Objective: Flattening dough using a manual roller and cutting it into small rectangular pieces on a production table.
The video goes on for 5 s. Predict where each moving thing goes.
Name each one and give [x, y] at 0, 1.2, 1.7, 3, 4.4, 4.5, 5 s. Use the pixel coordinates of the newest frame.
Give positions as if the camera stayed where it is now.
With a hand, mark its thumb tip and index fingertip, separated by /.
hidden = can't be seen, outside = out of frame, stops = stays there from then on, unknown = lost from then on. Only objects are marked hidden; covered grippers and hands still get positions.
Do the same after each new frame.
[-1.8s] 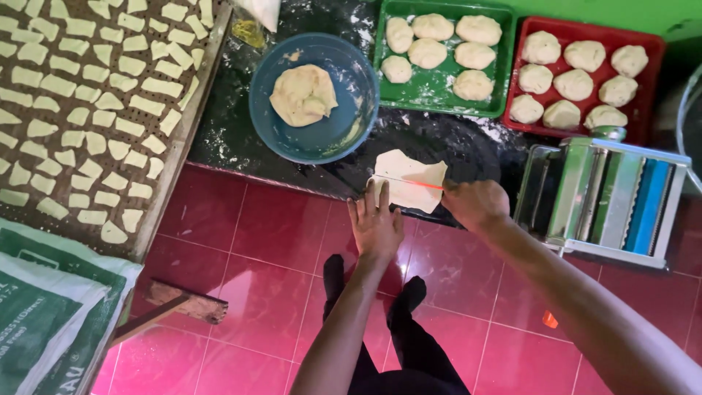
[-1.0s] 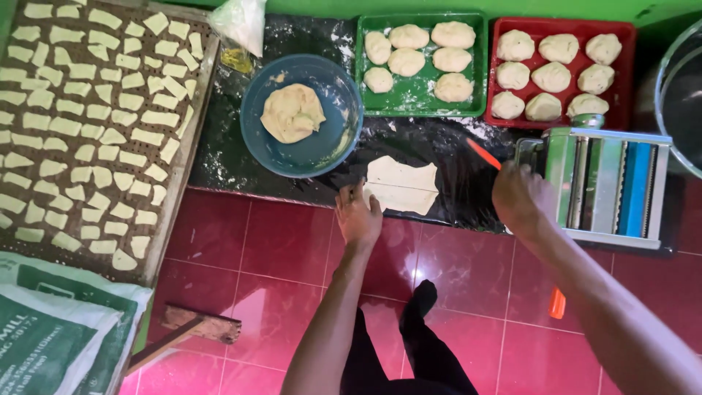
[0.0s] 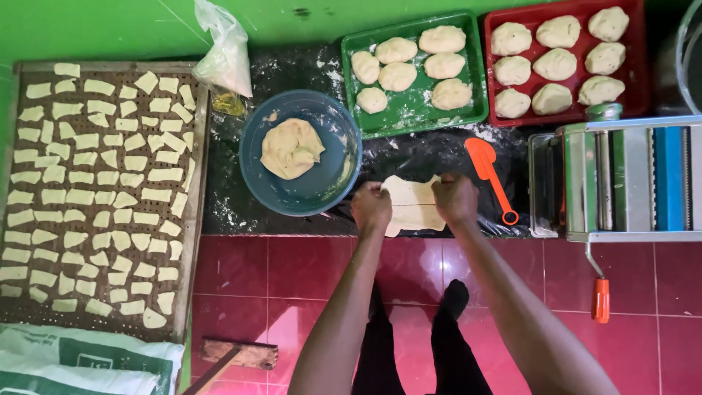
orange plastic dough cutter: [490, 176] [498, 169] [414, 179] [399, 168] [395, 172] [397, 176] [409, 202]
flattened dough sheet: [412, 200] [421, 177] stops
left hand: [383, 190]/[380, 186] [390, 204]/[384, 178] [394, 207]/[381, 175] [396, 206]/[379, 174] [391, 206]/[383, 168] [393, 204]/[383, 169] [389, 198]/[387, 174]
right hand: [434, 186]/[443, 181] [501, 178]/[507, 176] [418, 193]/[421, 185] [395, 203]/[411, 179] [394, 189]/[408, 187] [391, 196]/[409, 192] [418, 225]/[424, 215]

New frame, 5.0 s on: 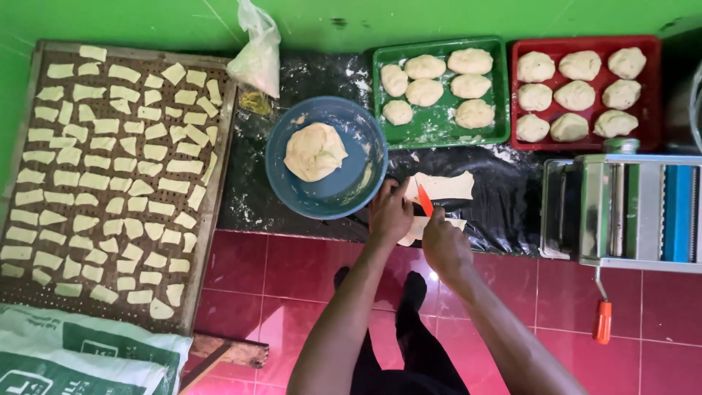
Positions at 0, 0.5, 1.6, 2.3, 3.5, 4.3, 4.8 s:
orange plastic dough cutter: [427, 206] [449, 196] [436, 178] [447, 212] [454, 177] [462, 210] [489, 197]
left hand: [408, 201]/[407, 178] [421, 209]/[418, 174] [423, 198]/[419, 177] [421, 200]/[423, 175] [434, 195]/[436, 175] [434, 196]/[436, 177] [451, 194]/[451, 174]
right hand: [436, 230]/[441, 221] [450, 212]/[460, 210] [430, 198]/[444, 197] [451, 234]/[457, 229] [455, 200]/[462, 194] [467, 232]/[472, 226] [491, 214]/[498, 213]

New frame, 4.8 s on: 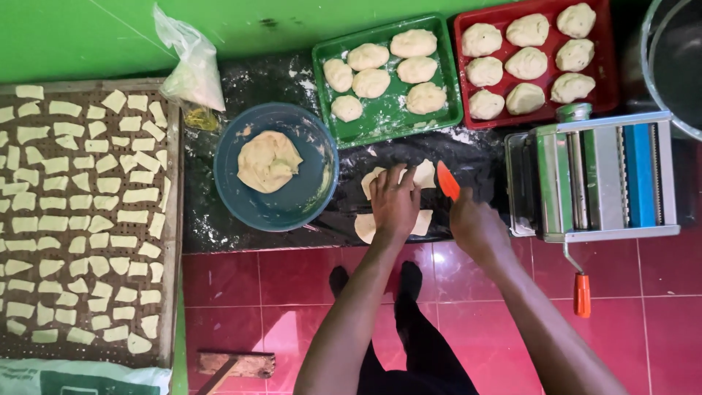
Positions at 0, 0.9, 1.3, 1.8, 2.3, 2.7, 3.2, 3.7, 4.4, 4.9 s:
orange plastic dough cutter: [451, 188] [428, 169] [429, 176] [456, 214] [467, 160] [470, 166] [470, 166] [470, 166] hidden hidden
small cut dough piece: [426, 173] [426, 173] [426, 173] [426, 173] [426, 173] [430, 176] [429, 184] [313, 229] [204, 248] [196, 214]
small cut dough piece: hidden hidden hidden [418, 181] [418, 181] [419, 179] [401, 191] [310, 240] [233, 301] [224, 295]
left hand: [417, 188]/[414, 167] [415, 192]/[415, 166] [417, 190]/[414, 167] [415, 192]/[414, 170] [408, 187]/[411, 170] [414, 177]/[416, 170] [414, 184]/[410, 181] [304, 242]/[299, 238] [233, 303]/[228, 301] [227, 296]/[221, 296]
right hand: [458, 203]/[467, 200] [431, 189]/[443, 181] [433, 196]/[441, 193] [466, 234]/[472, 229] [459, 184]/[463, 162] [434, 176]/[434, 168] [441, 181]/[443, 173] [336, 206]/[333, 199] [219, 232]/[214, 230] [200, 208]/[198, 203]

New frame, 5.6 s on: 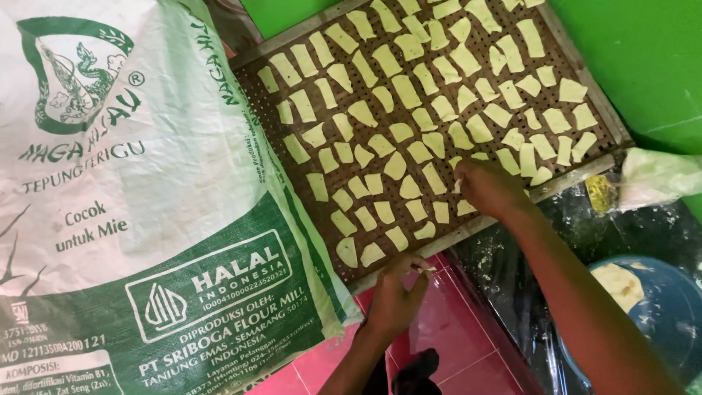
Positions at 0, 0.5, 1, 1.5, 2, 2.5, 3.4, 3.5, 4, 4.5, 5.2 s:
small cut dough piece: [426, 269] [424, 267] [428, 260] [391, 155] [384, 100] [384, 93] [401, 112] [403, 114] [414, 126] hidden hidden
left hand: [427, 276]/[426, 267] [425, 273]/[424, 263] [429, 265]/[427, 257] [395, 161]/[395, 155] [391, 104]/[387, 102] [393, 99]/[391, 99] [387, 109]/[383, 93] [386, 117]/[378, 107] [441, 153]/[435, 134] [565, 342]/[566, 338] outside
right hand: [462, 184]/[461, 180] [455, 173]/[455, 157] [473, 190]/[468, 179] [491, 240]/[495, 230] [472, 244]/[482, 236] [468, 246]/[479, 240] [463, 247]/[474, 240] [464, 245]/[474, 237] [482, 249]/[487, 238] [561, 387]/[567, 372] outside

